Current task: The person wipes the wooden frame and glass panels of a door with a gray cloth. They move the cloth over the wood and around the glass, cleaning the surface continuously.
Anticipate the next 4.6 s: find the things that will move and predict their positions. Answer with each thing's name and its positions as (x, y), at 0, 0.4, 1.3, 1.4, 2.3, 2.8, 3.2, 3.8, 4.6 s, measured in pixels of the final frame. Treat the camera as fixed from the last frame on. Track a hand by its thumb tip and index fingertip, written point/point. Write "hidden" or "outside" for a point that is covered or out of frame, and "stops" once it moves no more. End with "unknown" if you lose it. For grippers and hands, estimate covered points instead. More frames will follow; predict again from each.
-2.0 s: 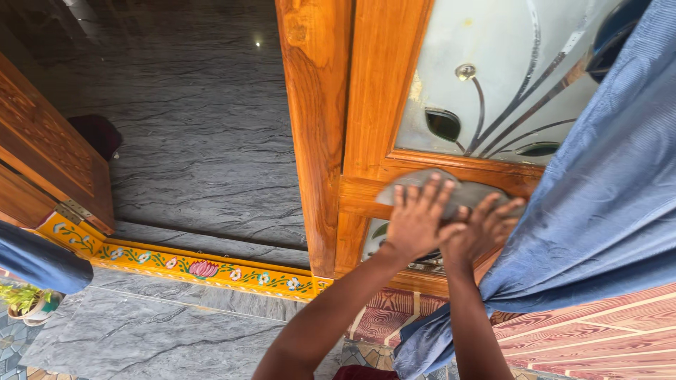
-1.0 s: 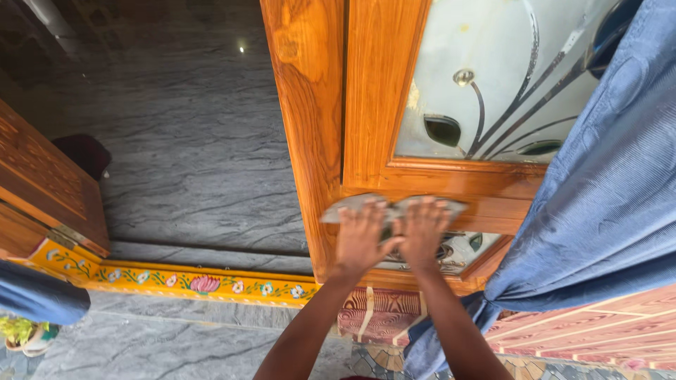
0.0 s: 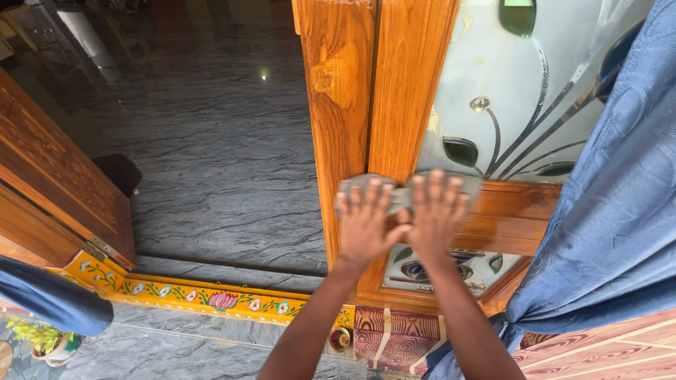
gray cloth: (407, 194) (499, 216) (354, 276) (350, 283) (362, 298) (342, 274) (349, 205) (329, 131) (330, 217)
left hand: (410, 226)/(388, 184) (493, 247)/(500, 210) (354, 289)/(345, 275) (355, 297)/(341, 279) (374, 304)/(347, 285) (328, 281)/(321, 256) (330, 214)/(308, 174) (321, 153)/(288, 102) (322, 233)/(302, 199)
right hand: (400, 207)/(424, 176) (494, 225)/(546, 219) (357, 288)/(357, 273) (358, 294)/(350, 281) (383, 309)/(369, 294) (354, 291)/(354, 275) (350, 227)/(357, 203) (339, 155)/(335, 125) (334, 236)/(336, 211)

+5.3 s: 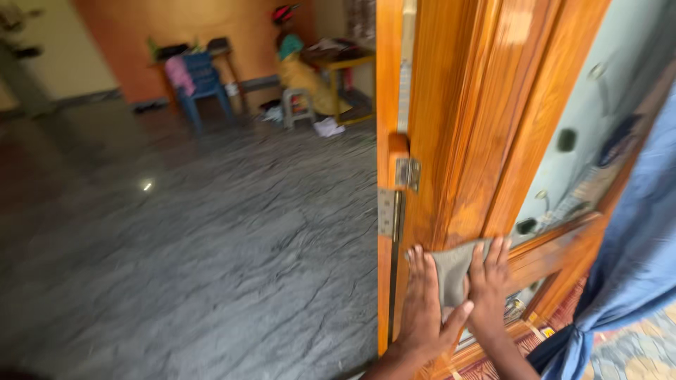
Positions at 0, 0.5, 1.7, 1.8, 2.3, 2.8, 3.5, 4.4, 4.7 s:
gray cloth: (454, 268) (463, 164) (448, 257) (447, 267) (479, 67) (473, 102) (444, 258) (481, 36) (468, 98)
left hand: (466, 304)/(422, 253) (458, 200)/(422, 145) (443, 267)/(418, 237) (441, 276)/(416, 244) (474, 88)/(433, 35) (476, 129)/(438, 84) (443, 272)/(422, 243) (465, 42)/(421, 10) (470, 113)/(419, 68)
right hand: (462, 271)/(476, 239) (475, 184)/(497, 143) (447, 270)/(469, 242) (445, 277)/(467, 250) (493, 91)/(532, 41) (484, 123)/(519, 72) (447, 264)/(474, 240) (484, 60)/(535, 10) (482, 115)/(523, 68)

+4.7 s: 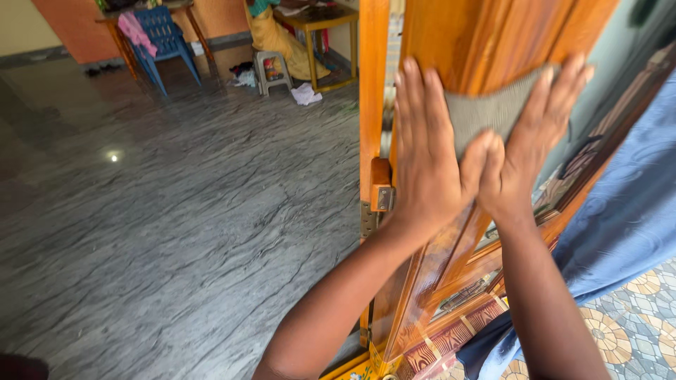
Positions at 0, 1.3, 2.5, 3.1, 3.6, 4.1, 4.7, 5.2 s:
gray cloth: (484, 114) (411, 310) (506, 38) (472, 168) (448, 235) (414, 299) (406, 251) (400, 227)
left hand: (487, 135)/(426, 80) (410, 318)/(394, 292) (522, 67)/(451, 5) (478, 187)/(428, 136) (455, 245)/(415, 213) (416, 308)/(395, 278) (411, 289)/(376, 244) (395, 275)/(385, 234)
right hand: (496, 131)/(550, 75) (415, 311)/(440, 290) (522, 62)/outside (478, 181)/(517, 130) (454, 241)/(483, 209) (418, 307)/(444, 286) (409, 261)/(458, 243) (392, 228)/(436, 216)

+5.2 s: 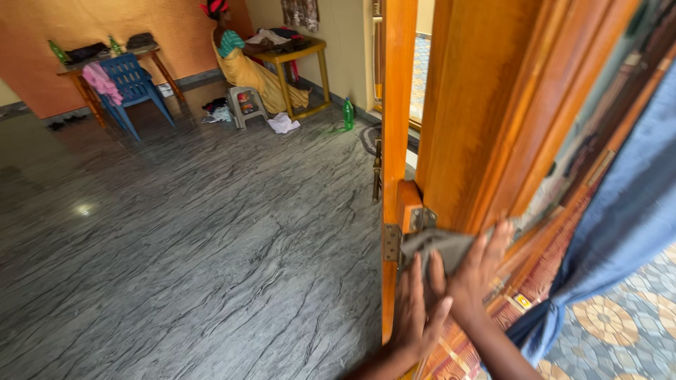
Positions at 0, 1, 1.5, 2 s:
gray cloth: (441, 248) (453, 250) (424, 89) (450, 178)
left hand: (445, 298)/(424, 257) (437, 254)/(431, 243) (379, 101)/(379, 81) (411, 181)/(423, 168)
right hand: (432, 249)/(485, 232) (429, 238)/(459, 229) (455, 120)/(475, 75) (442, 195)/(460, 171)

